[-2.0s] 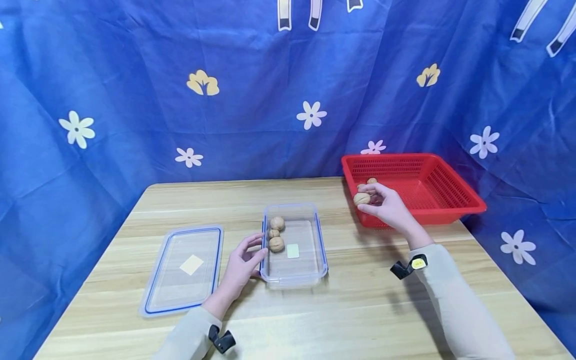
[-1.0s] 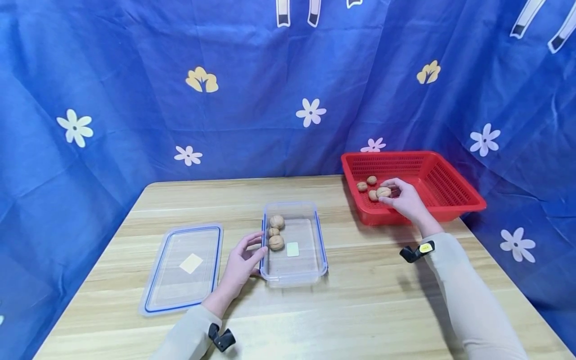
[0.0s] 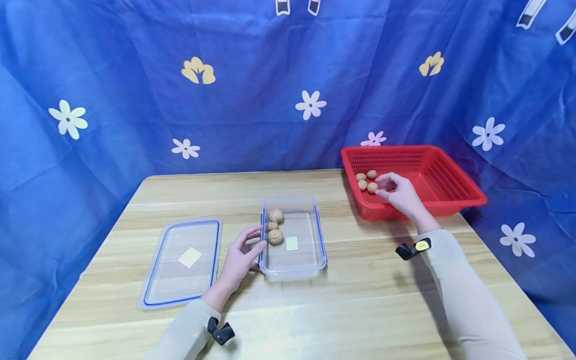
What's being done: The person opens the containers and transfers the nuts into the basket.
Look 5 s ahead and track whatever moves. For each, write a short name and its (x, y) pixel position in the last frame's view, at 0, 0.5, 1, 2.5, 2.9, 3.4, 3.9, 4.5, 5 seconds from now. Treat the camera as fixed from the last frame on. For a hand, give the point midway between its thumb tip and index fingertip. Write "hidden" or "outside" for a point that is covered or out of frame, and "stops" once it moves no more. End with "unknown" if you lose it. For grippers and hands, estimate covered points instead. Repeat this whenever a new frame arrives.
right hand: (363, 187) (357, 186) (336, 190) (286, 213) (272, 220) (263, 225) (261, 229) (258, 236) (258, 239)

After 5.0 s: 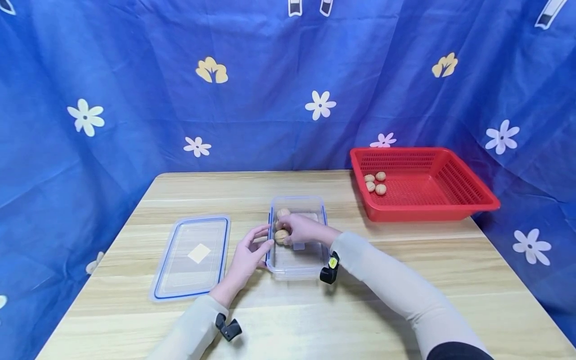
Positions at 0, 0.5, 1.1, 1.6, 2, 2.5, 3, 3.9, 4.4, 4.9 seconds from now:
walnut: (282, 237) (282, 238) (285, 234) (288, 229) (292, 223) (299, 217) (308, 210) (328, 198) (343, 194) (363, 185)
right hand: (266, 238) (265, 241) (267, 237) (271, 232) (275, 226) (281, 220) (291, 212) (311, 200) (327, 194) (347, 185)

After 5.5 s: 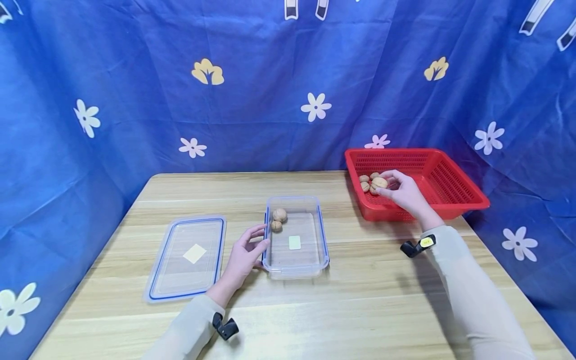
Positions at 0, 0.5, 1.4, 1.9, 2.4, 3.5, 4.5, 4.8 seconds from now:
right hand: (364, 184) (367, 187) (368, 188) (362, 186) (350, 184) (314, 190) (286, 200) (279, 205)

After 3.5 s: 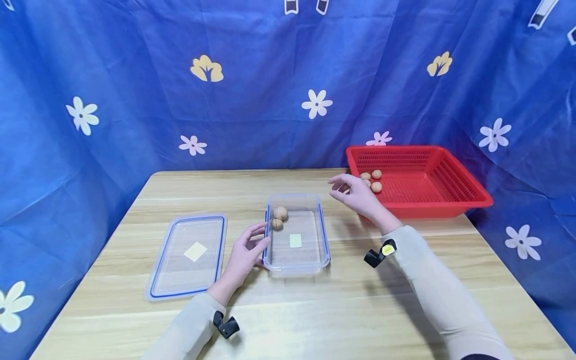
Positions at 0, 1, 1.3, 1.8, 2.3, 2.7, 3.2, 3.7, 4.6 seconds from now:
right hand: (315, 188) (287, 199) (279, 203) (271, 211) (265, 218) (263, 225) (261, 228) (259, 230) (265, 225)

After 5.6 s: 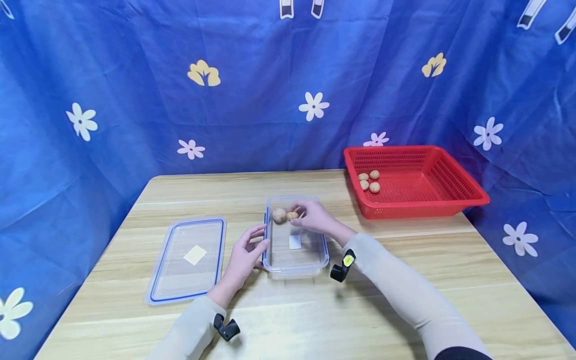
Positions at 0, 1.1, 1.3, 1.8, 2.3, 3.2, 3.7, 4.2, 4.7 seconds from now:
small walnut: (292, 216) (311, 202) (316, 199) (334, 189) (354, 180) (377, 180) (375, 197) stops
right hand: (274, 219) (293, 204) (298, 200) (317, 189) (338, 181) (363, 180) (362, 182) (357, 179) (344, 178)

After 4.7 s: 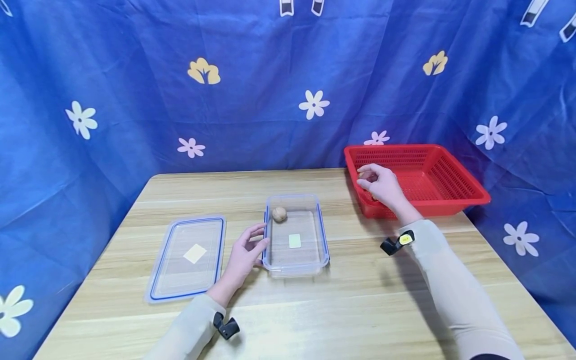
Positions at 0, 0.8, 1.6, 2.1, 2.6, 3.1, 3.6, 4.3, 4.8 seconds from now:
right hand: (344, 177) (322, 181) (295, 189) (284, 196) (272, 202) (265, 206) (263, 210) (261, 215) (260, 218)

